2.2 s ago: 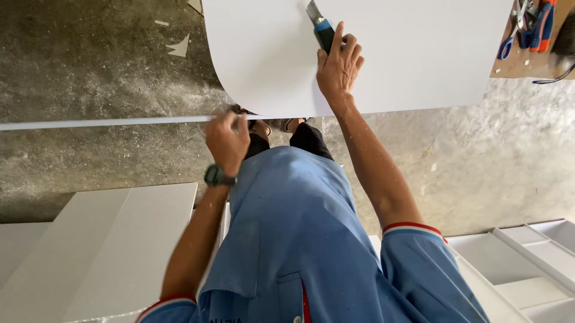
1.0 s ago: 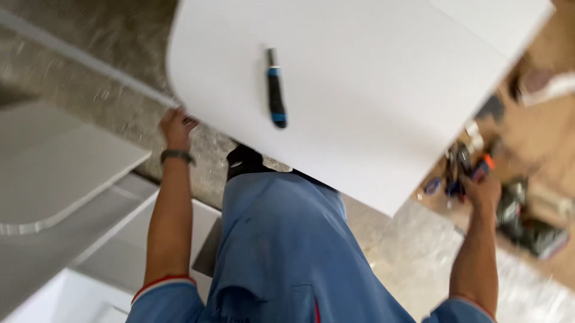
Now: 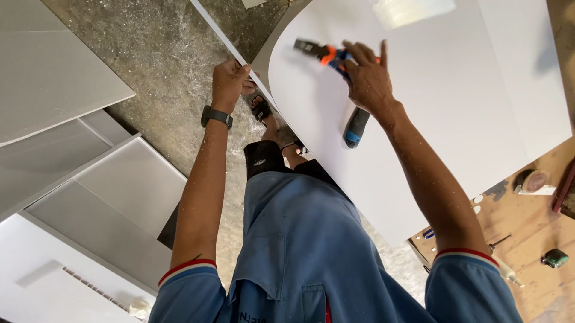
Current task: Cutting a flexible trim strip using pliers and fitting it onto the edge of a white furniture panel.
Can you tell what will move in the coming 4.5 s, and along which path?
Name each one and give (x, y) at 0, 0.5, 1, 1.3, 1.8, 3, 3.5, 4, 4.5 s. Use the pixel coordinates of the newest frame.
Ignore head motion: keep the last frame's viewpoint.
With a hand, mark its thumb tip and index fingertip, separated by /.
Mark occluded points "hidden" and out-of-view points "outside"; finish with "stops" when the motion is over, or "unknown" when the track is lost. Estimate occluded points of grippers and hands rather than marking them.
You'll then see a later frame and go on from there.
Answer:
long white trim strip: (228, 44) (233, 51) (232, 50) (231, 50) (231, 52) (235, 55) (234, 53) (233, 55) (229, 52)
orange and blue pliers: (332, 57) (282, 65) (271, 58) (269, 58) (273, 58) (274, 63) (272, 65) (267, 64) (259, 51)
right hand: (348, 76)/(344, 66) (325, 67)/(308, 58) (312, 48)/(298, 45) (312, 50)/(300, 35) (317, 51)/(297, 38) (311, 58)/(300, 51) (298, 64)/(298, 52) (300, 56)/(289, 46) (299, 40)/(262, 25)

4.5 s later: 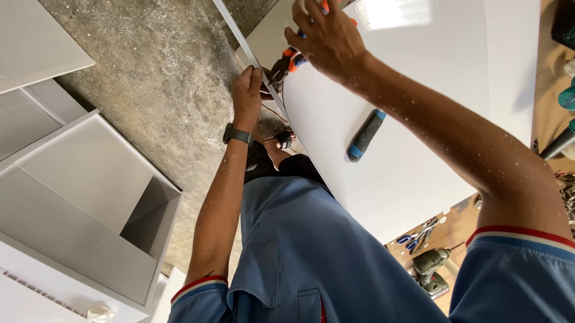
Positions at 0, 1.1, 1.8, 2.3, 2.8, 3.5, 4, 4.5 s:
long white trim strip: (245, 47) (242, 44) (246, 48) (255, 55) (271, 51) (259, 42) stops
orange and blue pliers: (293, 58) (290, 54) (286, 48) (372, 53) (344, 105) (340, 97) (320, 70) (309, 69)
left hand: (258, 66)/(269, 77) (256, 66)/(268, 75) (259, 69)/(267, 81) (269, 81)/(280, 68) (283, 72)/(293, 79) (275, 62)/(279, 65) (274, 66)/(282, 72) (272, 68)/(280, 72)
right hand: (324, 47)/(288, 24) (314, 37)/(306, 37) (301, 28)/(294, 21) (396, 84)/(380, 48) (371, 119)/(351, 84) (348, 129)/(338, 109) (355, 76)/(323, 66) (335, 68)/(308, 61)

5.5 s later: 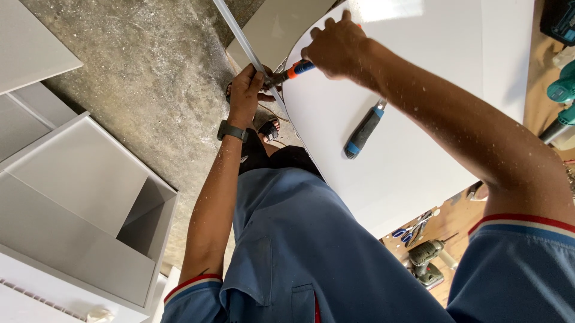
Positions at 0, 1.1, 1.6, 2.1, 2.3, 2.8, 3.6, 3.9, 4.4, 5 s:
long white trim strip: (246, 48) (247, 49) (255, 58) (221, 77) (203, 118) (231, 136) (477, 126) (464, 134) (468, 177) (455, 165)
orange and blue pliers: (296, 71) (297, 75) (354, 109) (387, 187) (389, 199) (367, 212) (442, 306) (431, 309) (401, 303) (402, 290)
left hand: (262, 69)/(270, 72) (262, 70)/(271, 71) (283, 97)/(284, 94) (260, 113)/(261, 113) (251, 144)/(250, 141) (269, 173)/(270, 162) (419, 215)/(438, 201) (404, 211)/(423, 198) (443, 219)/(433, 226) (442, 195)/(413, 193)
right hand: (328, 64)/(313, 64) (323, 75)/(318, 61) (358, 128)/(360, 126) (375, 197)/(378, 195) (374, 209)/(377, 209) (357, 228)/(356, 226) outside/(421, 319) outside outside/(380, 316) (406, 310)/(382, 291)

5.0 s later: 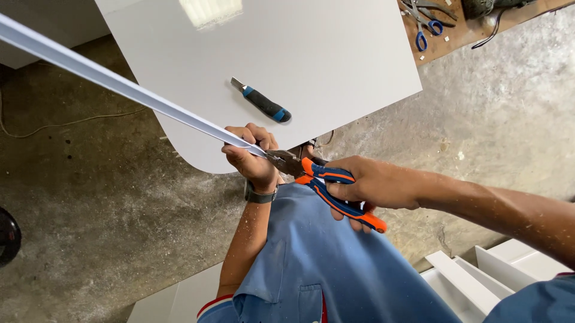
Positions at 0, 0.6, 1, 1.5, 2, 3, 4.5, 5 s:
long white trim strip: (208, 128) (204, 127) (192, 133) (180, 136) (170, 131) (186, 131) (156, 180) (193, 204)
orange and blue pliers: (316, 178) (311, 192) (309, 193) (303, 192) (303, 178) (309, 186) (319, 59) (323, 55)
left hand: (223, 148)/(249, 141) (217, 152)/(245, 143) (206, 154)/(236, 145) (197, 160)/(228, 149) (188, 154)/(225, 151) (212, 158)/(241, 138) (175, 185)/(188, 177) (205, 193)/(210, 190)
right hand: (324, 188)/(318, 191) (328, 193)/(310, 209) (327, 196)/(311, 208) (323, 196)/(308, 207) (320, 199)/(318, 181) (325, 197)/(322, 208) (319, 82)/(333, 66) (349, 99)/(355, 80)

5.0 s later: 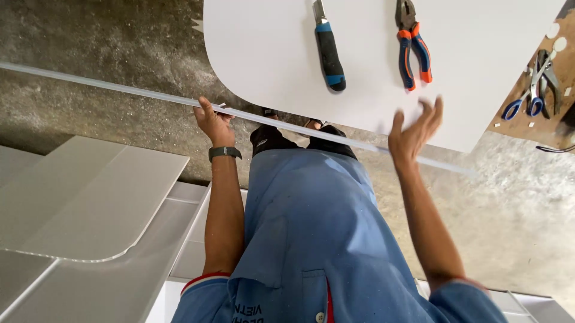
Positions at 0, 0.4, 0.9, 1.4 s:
long white trim strip: (180, 100) (185, 100) (189, 95) (187, 88)
left hand: (200, 98)/(205, 96) (206, 97)/(199, 95) (233, 103)/(215, 92) (236, 97)/(216, 90)
right hand: (399, 113)/(420, 100) (428, 156)/(426, 152) (430, 147)/(427, 137) (436, 146)/(434, 138)

